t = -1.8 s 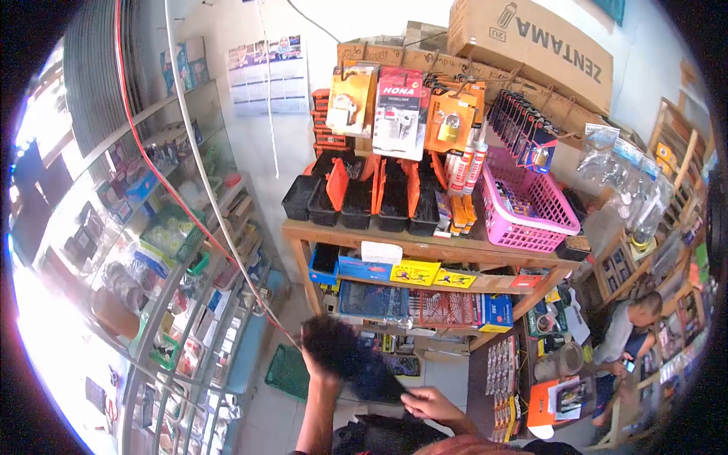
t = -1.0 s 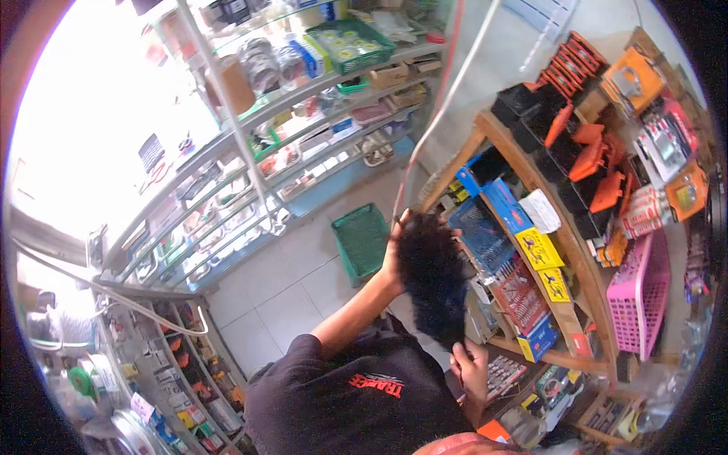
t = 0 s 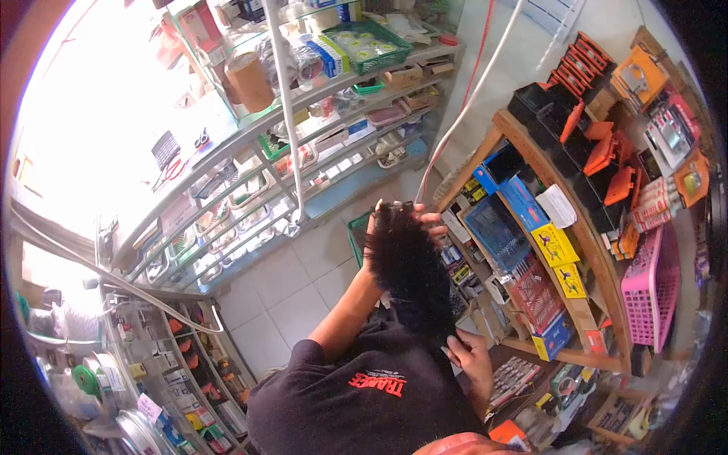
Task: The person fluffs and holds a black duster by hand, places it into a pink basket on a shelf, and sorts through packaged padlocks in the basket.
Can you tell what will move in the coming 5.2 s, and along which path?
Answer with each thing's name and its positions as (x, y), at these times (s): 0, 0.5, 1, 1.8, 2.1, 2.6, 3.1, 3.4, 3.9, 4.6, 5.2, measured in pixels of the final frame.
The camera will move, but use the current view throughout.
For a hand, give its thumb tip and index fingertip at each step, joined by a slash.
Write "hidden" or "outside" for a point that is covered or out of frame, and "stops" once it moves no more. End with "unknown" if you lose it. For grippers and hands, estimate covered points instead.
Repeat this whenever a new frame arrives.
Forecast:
black feather duster: (412, 271) (432, 269) (447, 269) (437, 261) (439, 262) (434, 276) (439, 292) (436, 295) (433, 283) (439, 279) (440, 280)
padlock in dark blue card pack: (397, 212) (411, 210) hidden hidden hidden (409, 214) (406, 218) (410, 215) (431, 212) hidden hidden
left hand: (380, 203)/(428, 205) (393, 199)/(436, 200) (410, 207)/(447, 211) (385, 202)/(427, 203) (385, 200)/(427, 202) (390, 204)/(434, 205) (382, 194)/(430, 194) (385, 193)/(433, 194) (407, 200)/(454, 204) (411, 213)/(457, 214) (414, 212)/(457, 213)
right hand: (449, 338)/(446, 343) (451, 337)/(448, 349) (455, 336)/(456, 351) (449, 330)/(450, 344) (451, 332)/(452, 348) (448, 341)/(448, 354) (448, 358)/(444, 360) (448, 361)/(446, 357) (449, 350)/(449, 354) (454, 348)/(458, 358) (458, 351)/(461, 366)

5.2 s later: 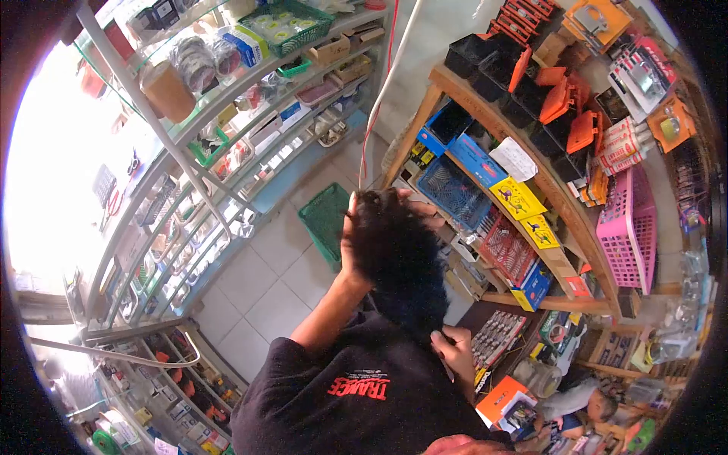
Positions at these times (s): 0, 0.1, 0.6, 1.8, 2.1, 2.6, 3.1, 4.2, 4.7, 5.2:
black feather duster: (398, 262) (414, 251) (408, 244) (406, 264) (394, 277) (405, 245) (390, 256) (411, 238) (420, 229) (411, 242)
padlock in dark blue card pack: hidden hidden hidden (368, 202) (352, 194) (361, 194) (370, 194) (374, 184) (390, 178) (405, 173)
left hand: (349, 199)/(400, 190) (349, 197)/(404, 189) (342, 197)/(381, 182) (335, 183)/(392, 175) (317, 176)/(370, 160) (352, 190)/(394, 176) (349, 185)/(402, 173) (357, 169)/(413, 164) (369, 163)/(419, 160) (367, 169)/(423, 158)
right hand: (433, 333)/(440, 348) (436, 329)/(442, 345) (435, 322)/(442, 340) (425, 327)/(430, 341) (420, 334)/(433, 340) (430, 320)/(441, 338) (427, 324)/(436, 341) (439, 316)/(445, 333) (441, 309)/(443, 328) (433, 314)/(437, 333)

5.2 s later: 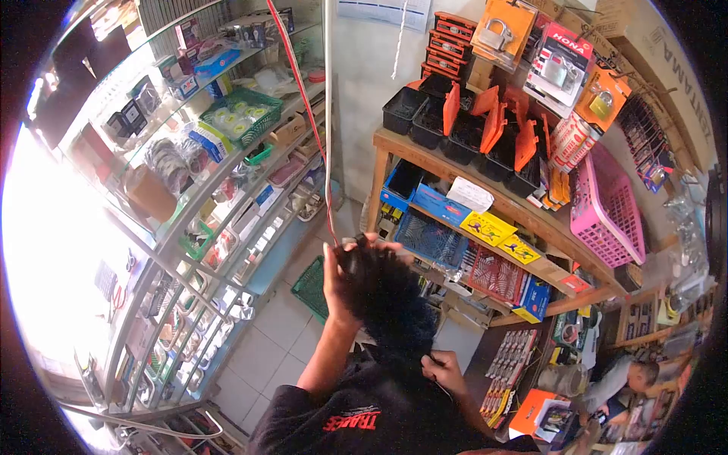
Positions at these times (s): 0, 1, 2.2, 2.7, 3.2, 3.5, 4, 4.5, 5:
black feather duster: (387, 299) (385, 302) (406, 294) (420, 293) (412, 296) (413, 295) (415, 303) (426, 288) (446, 286)
left hand: (322, 252)/(365, 232) (323, 245)/(375, 231) (361, 248)/(397, 243) (392, 254)/(427, 259) (376, 240)/(425, 252) (380, 246)/(432, 249) (395, 248)/(442, 259) (401, 241)/(460, 248) (460, 207)/(479, 219)
right hand: (422, 357)/(431, 372) (431, 360)/(440, 374) (429, 349)/(431, 364) (431, 357)/(433, 374) (431, 357)/(434, 373) (430, 359)/(430, 373) (428, 366)/(431, 349) (444, 356)/(445, 338) (449, 365)/(448, 354)

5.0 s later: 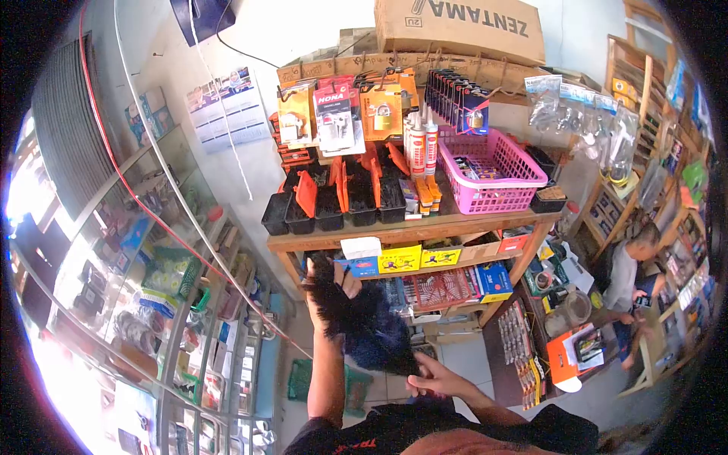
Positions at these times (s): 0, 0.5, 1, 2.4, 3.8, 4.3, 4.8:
black feather duster: (366, 324) (366, 297) (356, 305) (296, 353) (381, 355) (392, 355) (389, 356)
padlock in dark blue card pack: hidden hidden hidden hidden (326, 355) (339, 339) hidden
left hand: (307, 269)/(326, 269) (297, 249)/(322, 232) (285, 244)/(336, 225) (241, 343)/(277, 321) (295, 344)/(325, 320) (309, 326)/(340, 307) (325, 321)/(353, 305)
right hand: (409, 379)/(408, 371) (429, 367)/(432, 371) (428, 375)/(431, 379) (385, 389)/(383, 394) (469, 384)/(476, 387) (479, 393)/(476, 396) (473, 390)/(474, 397)

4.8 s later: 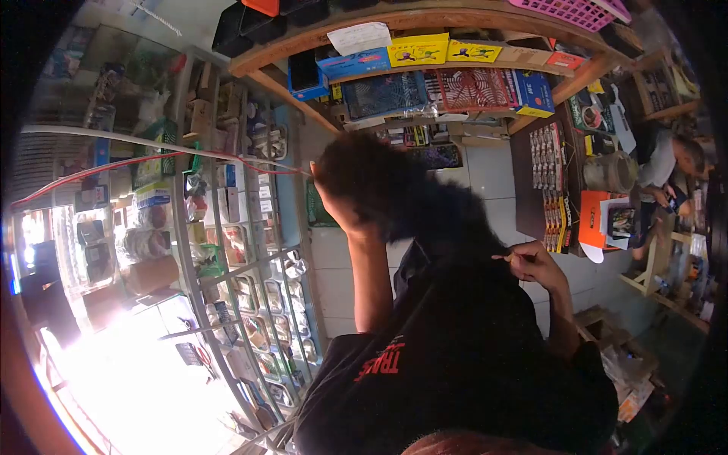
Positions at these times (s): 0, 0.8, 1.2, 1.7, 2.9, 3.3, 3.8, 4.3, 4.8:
black feather duster: (412, 196) (422, 191) (418, 178) (412, 186) outside stops
padlock in dark blue card pack: hidden hidden hidden hidden (416, 148) (623, 46) hidden hidden hidden
left hand: (312, 165)/(352, 132) (368, 148)/(375, 125) (345, 156)/(375, 125) (342, 144)/(374, 110) (399, 131)/(404, 117) (607, 18)/(596, 20) unknown
right hand: (513, 257)/(511, 266) (529, 255)/(527, 261) (519, 247)/(522, 256) (518, 244)/(521, 256) unknown

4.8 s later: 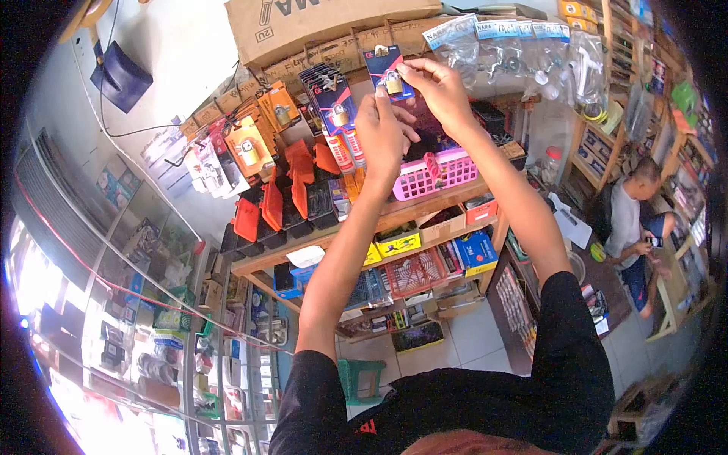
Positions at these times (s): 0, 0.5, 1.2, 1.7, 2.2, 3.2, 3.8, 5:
black feather duster: (424, 143) (424, 143) (424, 143) (424, 143) (425, 139) (442, 106) stops
padlock in dark blue card pack: (388, 74) (388, 83) (365, 69) stops
left hand: (381, 88)/(398, 103) (384, 99)/(405, 110) (363, 81)/(376, 82) (395, 126)/(394, 129) (413, 151)/(410, 153) (412, 163)/(411, 152) (446, 150)/(444, 141) (425, 123)/(421, 111)
right hand: (403, 68)/(398, 69) (402, 79)/(397, 79) (372, 64)/(373, 66) (396, 128)/(415, 138) (445, 154)/(443, 151) (454, 123)/(450, 123) stops

